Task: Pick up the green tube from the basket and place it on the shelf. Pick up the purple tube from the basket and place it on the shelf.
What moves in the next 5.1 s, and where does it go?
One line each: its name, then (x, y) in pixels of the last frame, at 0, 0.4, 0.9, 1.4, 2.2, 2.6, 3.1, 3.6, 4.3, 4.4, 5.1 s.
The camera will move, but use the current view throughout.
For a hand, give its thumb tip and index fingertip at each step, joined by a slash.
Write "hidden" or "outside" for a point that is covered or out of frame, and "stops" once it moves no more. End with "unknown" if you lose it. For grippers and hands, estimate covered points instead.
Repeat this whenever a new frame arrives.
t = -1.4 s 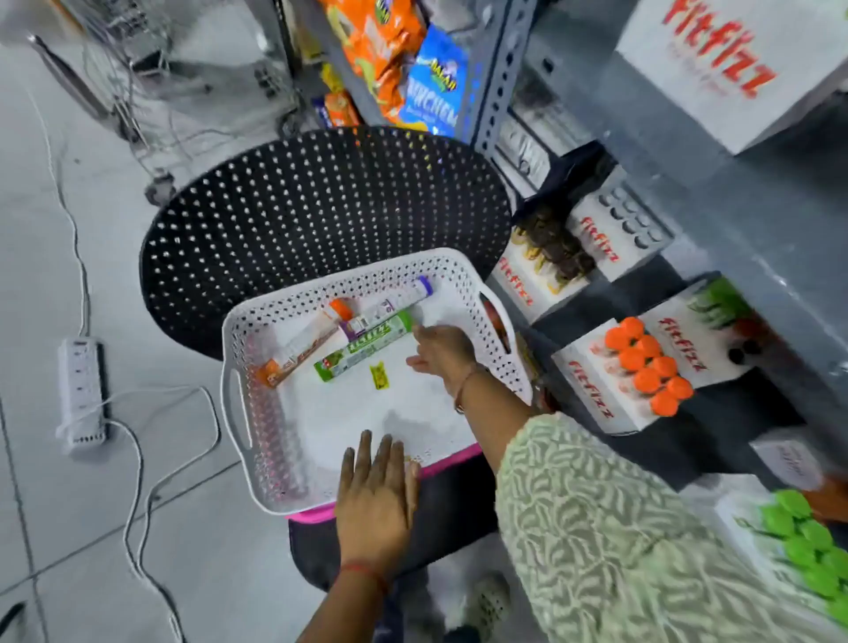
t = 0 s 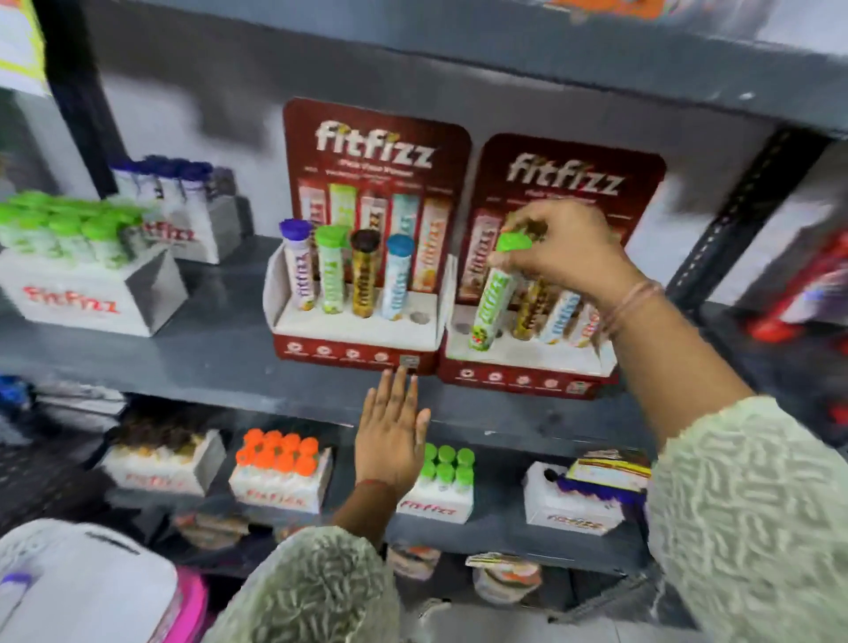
green fitfizz tube: (494, 294) (514, 287) (513, 295) (511, 297) hidden hidden (506, 298) stops
purple-capped fitfizz tube: outside outside outside outside outside outside (214, 485) (502, 299) (489, 285) (481, 276) (480, 293)
left hand: (426, 401)/(412, 383) (426, 400)/(411, 389) (428, 401)/(409, 389) (428, 403)/(408, 390) outside outside (151, 586)/(131, 583) (419, 401)/(398, 398) (419, 407)/(393, 383) (419, 404)/(392, 389) (420, 411)/(395, 381)
right hand: (487, 257)/(499, 236) (522, 266)/(504, 253) (505, 269)/(521, 267) (498, 260)/(524, 256) (57, 599)/(57, 592) (49, 588)/(30, 585) (251, 468)/(247, 437) (518, 264)/(500, 240) (486, 266)/(468, 231) (488, 268)/(472, 235) (483, 269)/(460, 253)

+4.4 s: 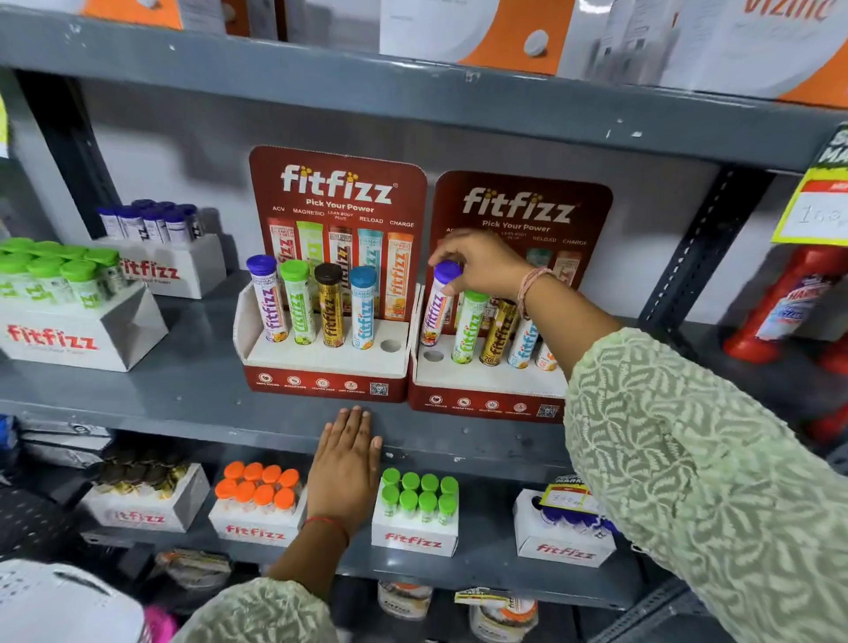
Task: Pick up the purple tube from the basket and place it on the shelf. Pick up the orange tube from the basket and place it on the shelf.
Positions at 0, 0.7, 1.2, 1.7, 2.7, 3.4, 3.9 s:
purple-capped fitfizz tube: (439, 304) (439, 320) (422, 314) stops
orange fitfizz tube: outside outside outside outside (313, 405) (389, 305) (384, 308)
left hand: (381, 431)/(362, 417) (380, 439)/(364, 409) (153, 559)/(130, 542) outside (272, 439)/(258, 422) (341, 409)/(326, 419) (343, 421)/(334, 396)
right hand: (446, 295)/(432, 265) (442, 297)/(421, 282) (201, 474)/(190, 470) outside (316, 357)/(332, 339) (389, 274)/(387, 257) (393, 287)/(379, 268)

